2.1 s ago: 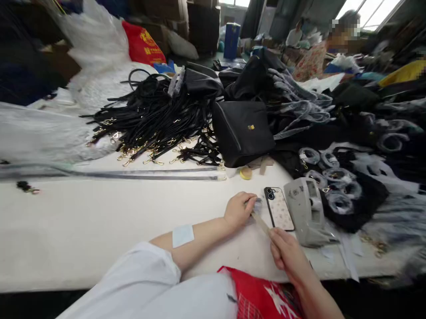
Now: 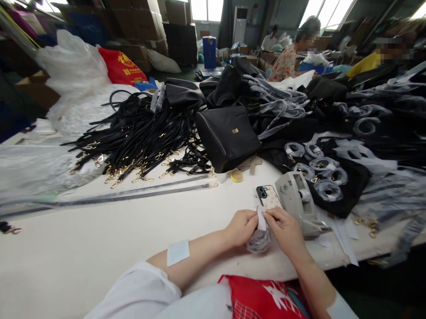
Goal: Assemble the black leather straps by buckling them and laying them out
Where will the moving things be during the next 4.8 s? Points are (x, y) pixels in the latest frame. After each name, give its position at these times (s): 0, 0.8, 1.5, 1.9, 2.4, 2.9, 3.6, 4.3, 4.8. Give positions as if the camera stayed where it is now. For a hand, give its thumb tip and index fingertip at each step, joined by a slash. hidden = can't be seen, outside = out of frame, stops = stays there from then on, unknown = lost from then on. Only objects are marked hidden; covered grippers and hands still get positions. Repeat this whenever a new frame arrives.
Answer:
coiled black strap in plastic sleeve: (258, 239) (264, 229) (267, 239) (265, 234) (257, 236) (257, 226) (261, 229) (260, 222) (259, 221)
white paper strip: (262, 218) (268, 226) (269, 236) (267, 232) (263, 228) (259, 216) stops
left hand: (259, 217)/(260, 231) (268, 238)/(268, 208) (271, 248)/(265, 245) (269, 243)/(272, 237) (265, 223)/(269, 220) (263, 218)/(265, 209) (263, 226)/(268, 215) (260, 225)/(268, 213) (258, 224)/(267, 212)
right hand: (266, 216)/(264, 219) (270, 225)/(269, 218) (269, 235)/(272, 238) (270, 233)/(273, 237) (268, 238)/(261, 224) (337, 222)/(332, 222) unknown

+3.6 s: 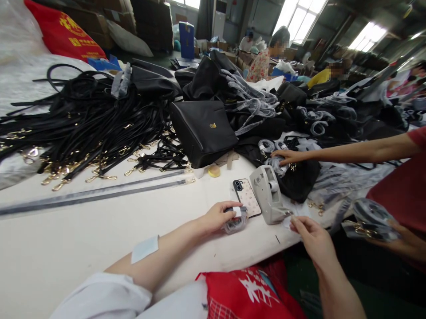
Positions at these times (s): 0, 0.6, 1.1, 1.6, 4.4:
coiled black strap in plastic sleeve: (236, 220) (235, 213) (234, 212) (235, 207) hidden
long black strap in plastic sleeve: (92, 198) (92, 198) (92, 198) (92, 198) (303, 264)
left hand: (238, 217)/(242, 206) (235, 216)/(242, 204) (233, 215)/(241, 204) (236, 210)/(237, 200) (280, 207)/(273, 216)

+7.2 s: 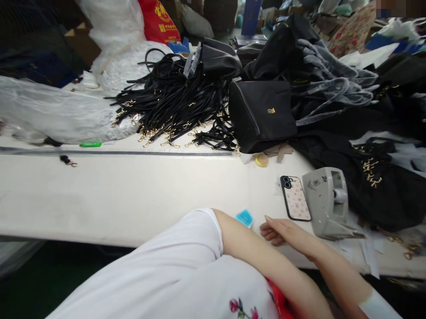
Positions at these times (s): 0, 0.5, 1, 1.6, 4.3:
long black strap in plastic sleeve: hidden hidden hidden (348, 280) (404, 282)
right hand: (267, 219)/(263, 233) (251, 263)/(232, 236) (374, 286)/(329, 249) (366, 295)/(350, 291) outside

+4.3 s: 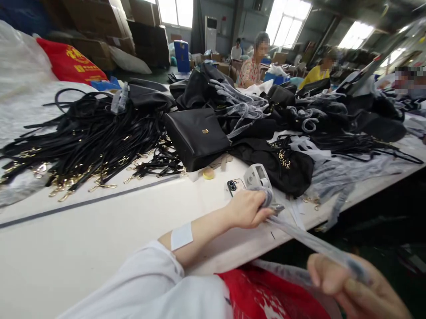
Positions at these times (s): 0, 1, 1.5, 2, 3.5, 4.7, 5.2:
long black strap in plastic sleeve: (293, 230) (260, 190) (268, 217) (286, 233) (277, 244) (255, 277) (252, 274)
left hand: (275, 211)/(265, 210) (234, 164)/(253, 174) (267, 196)/(263, 196) (290, 245)/(266, 247) (286, 224)/(284, 231) (264, 254)/(264, 263) (262, 251)/(262, 260)
right hand: (341, 271)/(323, 282) (280, 233)/(278, 227) (286, 263)/(261, 278) (295, 239)/(291, 236) (277, 246)/(274, 243) (277, 250)/(278, 253) (276, 210)/(279, 205)

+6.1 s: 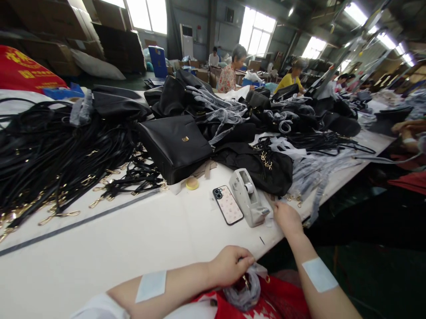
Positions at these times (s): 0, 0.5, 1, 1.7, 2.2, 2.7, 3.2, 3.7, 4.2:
long black strap in plastic sleeve: (244, 287) (256, 304) (253, 298) stops
white paper strip: (272, 203) (253, 228) (227, 239) (228, 235) (228, 235) (228, 236) (229, 236) (232, 238) (236, 241)
left hand: (252, 261)/(253, 270) (262, 287)/(265, 290) (260, 280)/(260, 280) stops
right hand: (271, 208)/(275, 208) (263, 237)/(255, 230) (239, 242)/(236, 238) (239, 241)/(237, 237) (240, 238)/(238, 237) (242, 239)/(240, 237) (243, 237)/(241, 237) (243, 240)/(244, 238) (256, 249)/(252, 238)

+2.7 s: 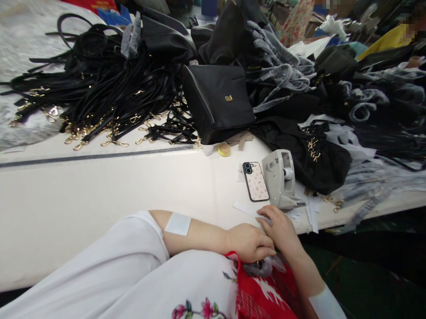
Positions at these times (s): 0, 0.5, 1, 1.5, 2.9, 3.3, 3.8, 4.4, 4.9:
white paper strip: (247, 209) (248, 210) (251, 212) (254, 216) (261, 219) stops
left hand: (274, 256)/(271, 255) (274, 255)/(271, 255) (274, 257)/(272, 256) (273, 256)/(272, 255) (272, 254)/(266, 257) (277, 247)/(267, 257) (276, 244)/(258, 258) (273, 245)/(262, 256) (274, 246)/(268, 256)
right hand: (261, 217)/(259, 215) (262, 216)/(261, 215) (263, 219)/(263, 217) (273, 231)/(271, 220) (284, 227)/(269, 221) (276, 234)/(262, 223) (273, 236)/(259, 225) stops

